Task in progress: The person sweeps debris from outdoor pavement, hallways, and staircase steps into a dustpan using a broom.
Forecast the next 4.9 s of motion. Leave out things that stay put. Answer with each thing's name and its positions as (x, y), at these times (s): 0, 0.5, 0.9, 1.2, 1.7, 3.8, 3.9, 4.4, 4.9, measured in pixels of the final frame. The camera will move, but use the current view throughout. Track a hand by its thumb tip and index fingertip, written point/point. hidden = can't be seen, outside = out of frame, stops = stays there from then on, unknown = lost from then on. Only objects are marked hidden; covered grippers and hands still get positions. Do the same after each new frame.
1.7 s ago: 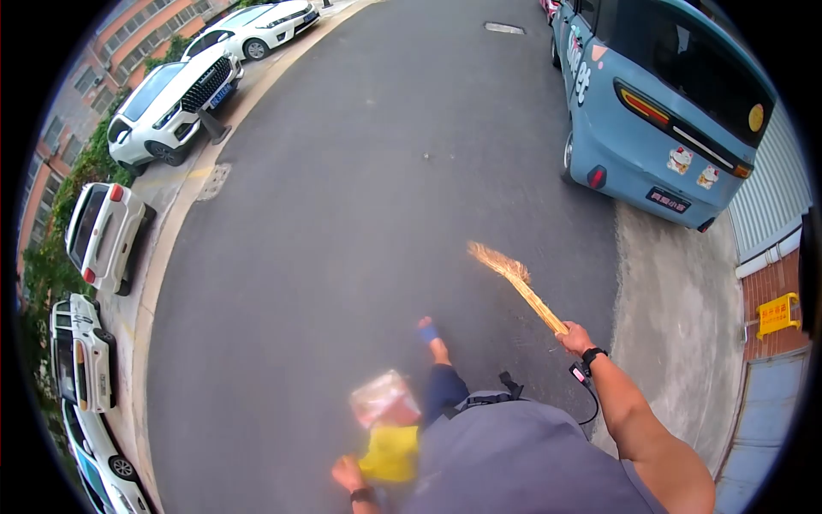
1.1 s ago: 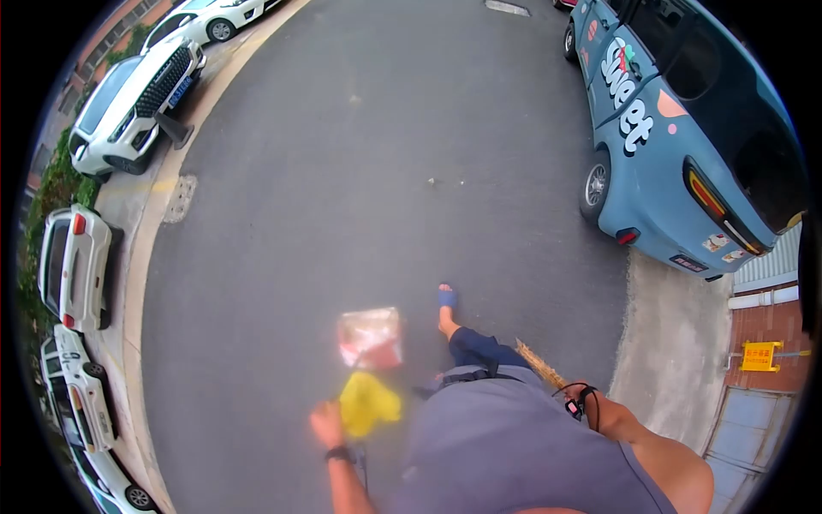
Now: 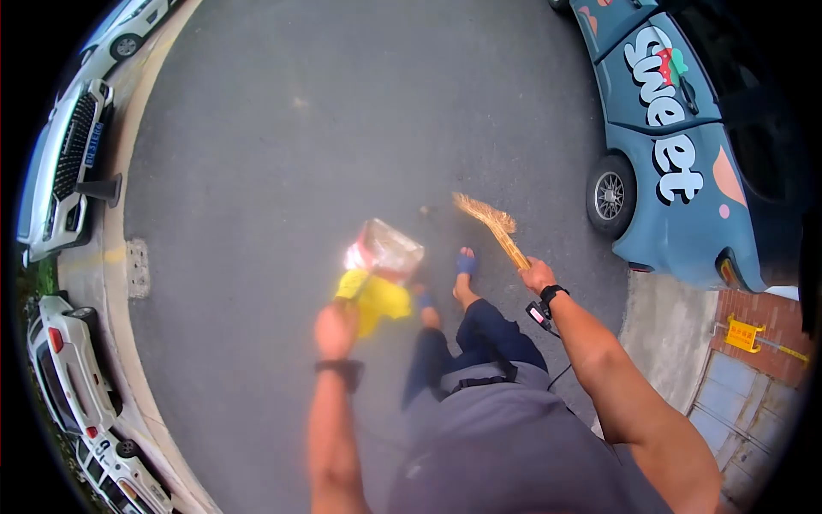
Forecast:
straw hand broom: (497, 229) (443, 214) (440, 214) (441, 203) (467, 189) hidden (552, 174) (464, 40) outside
red long-handled dustpan with yellow bag: (381, 260) (381, 209) (379, 202) (384, 198) (387, 197) hidden (359, 182) (301, 87) outside
left hand: (353, 308)/(344, 305) (362, 267)/(356, 264) stops
right hand: (521, 268)/(524, 264) (453, 249)/(460, 249) (485, 255)/(487, 243) (454, 240)/(464, 244) (500, 231)/(504, 218) unknown

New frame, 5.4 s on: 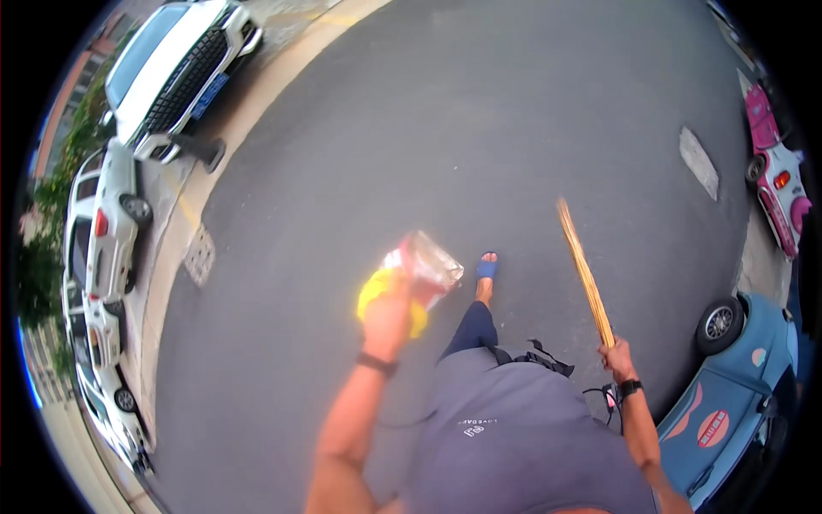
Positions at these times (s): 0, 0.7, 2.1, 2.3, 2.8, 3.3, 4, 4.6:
straw hand broom: (582, 270) (526, 13) (688, 182) (681, 137) (674, 76) (663, 35) (638, 5) outside
red long-handled dustpan with yellow bag: (423, 272) (561, 61) (569, 44) (577, 42) (598, 12) outside outside outside
left hand: (406, 297)/(402, 285) (565, 88)/(564, 87) (552, 38)/(550, 36) (554, 22)/(551, 24) unknown
right hand: (599, 349)/(602, 346) (563, 72)/(569, 75) (672, 183)/(674, 188) (677, 143)/(679, 145) unknown

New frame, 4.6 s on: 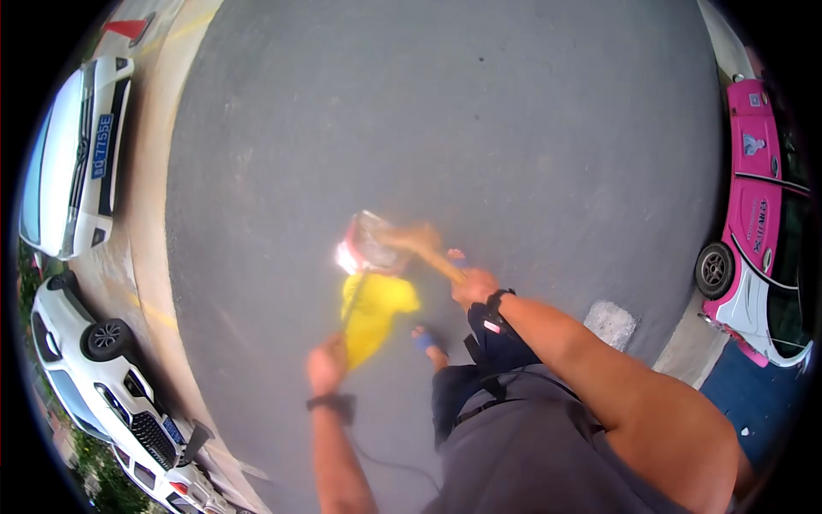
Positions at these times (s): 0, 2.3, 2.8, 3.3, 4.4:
straw hand broom: (424, 248) hidden (656, 47) outside hidden
red long-handled dustpan with yellow bag: (372, 252) hidden outside outside hidden

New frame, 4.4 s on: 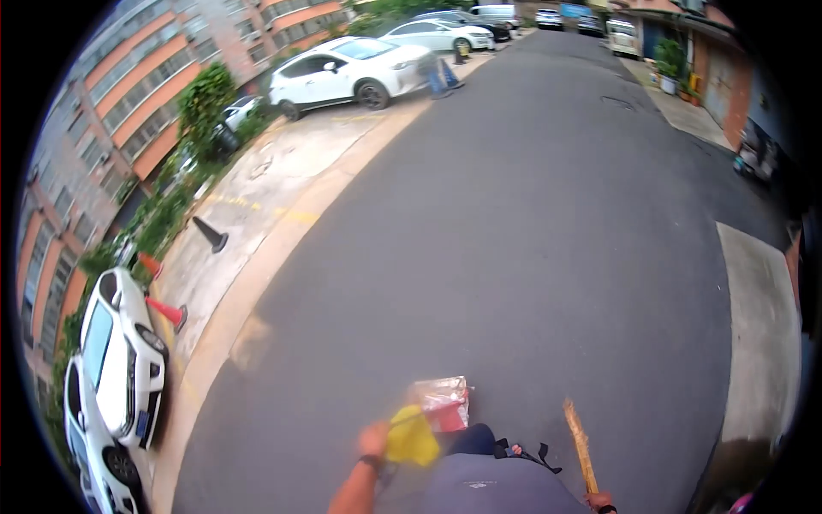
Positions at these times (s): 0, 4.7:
straw hand broom: (579, 443) (714, 150)
red long-handled dustpan with yellow bag: (438, 409) (693, 122)
left hand: (387, 429)/(385, 427) (688, 114)/(688, 115)
right hand: (584, 489)/(585, 496) (706, 144)/(705, 143)

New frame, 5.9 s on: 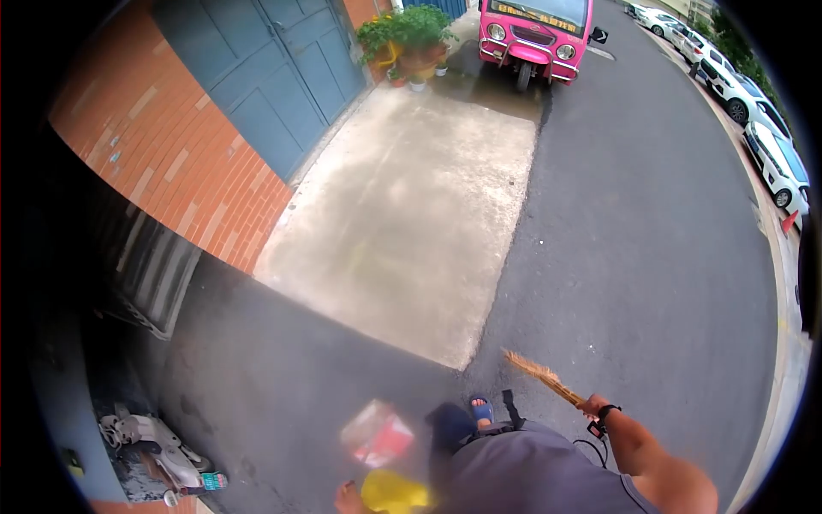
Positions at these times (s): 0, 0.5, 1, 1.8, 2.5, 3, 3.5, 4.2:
straw hand broom: (547, 378) (558, 298) (552, 227) (501, 89) (461, 60) (428, 67) (420, 61) (386, 55)
red long-handled dustpan with yellow bag: (378, 438) (401, 261) (425, 150) (425, 88) (415, 54) (408, 53) (396, 54) (371, 51)
left hand: (353, 483)/(351, 481) (361, 304)/(361, 304) (385, 171)/(386, 169) (403, 92)/(403, 92) (405, 54)/(404, 54) (405, 50)/(404, 51) (402, 52)/(401, 52) (373, 49)/(372, 50)
right hand: (577, 409)/(584, 415) (579, 331)/(583, 336) (570, 246)/(573, 249) (518, 93)/(522, 96) (473, 59)/(475, 63) (440, 63)/(443, 67) (430, 61)/(432, 63) (399, 52)/(401, 54)

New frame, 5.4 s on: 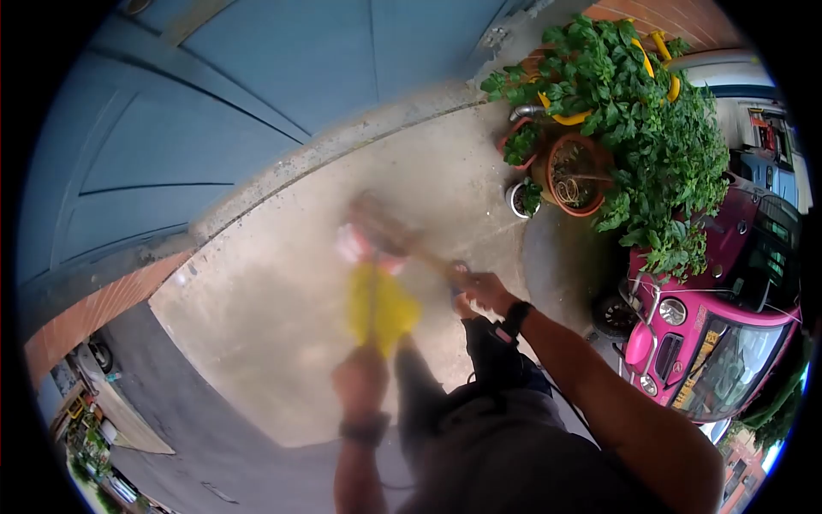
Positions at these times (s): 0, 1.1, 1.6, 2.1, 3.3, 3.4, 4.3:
straw hand broom: (411, 244) (382, 180) (417, 164) (427, 155) (335, 193) (322, 218) (373, 191)
red long-handled dustpan with yellow bag: (374, 239) (285, 268) (291, 258) (292, 259) (269, 274) stops
left hand: (372, 353)/(374, 344) (276, 363)/(274, 354) (280, 365)/(278, 354) (280, 363)/(279, 352) (275, 367)/(274, 357) stops
right hand: (460, 282)/(462, 290) (439, 228)/(443, 216) (460, 209)/(464, 207) (448, 196)/(454, 196) (378, 231)/(383, 225) (379, 244)/(385, 236) (426, 239)/(427, 227)

